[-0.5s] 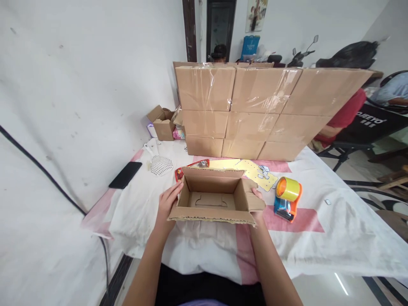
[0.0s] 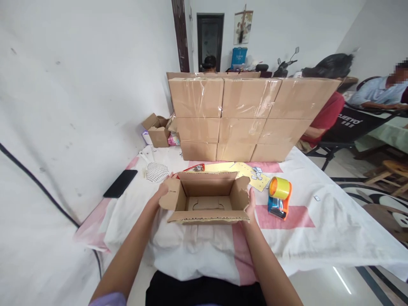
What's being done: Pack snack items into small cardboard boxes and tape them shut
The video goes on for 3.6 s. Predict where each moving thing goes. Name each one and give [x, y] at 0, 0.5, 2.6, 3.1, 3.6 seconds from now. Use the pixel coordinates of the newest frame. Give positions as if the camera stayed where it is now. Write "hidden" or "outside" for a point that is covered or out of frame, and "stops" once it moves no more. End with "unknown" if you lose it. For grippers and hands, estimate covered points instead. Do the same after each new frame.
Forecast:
small open cardboard box: [208, 199] [206, 201] hidden [201, 207] [205, 211]
red snack packet: [194, 169] [189, 165] [219, 203] [209, 212] [210, 215]

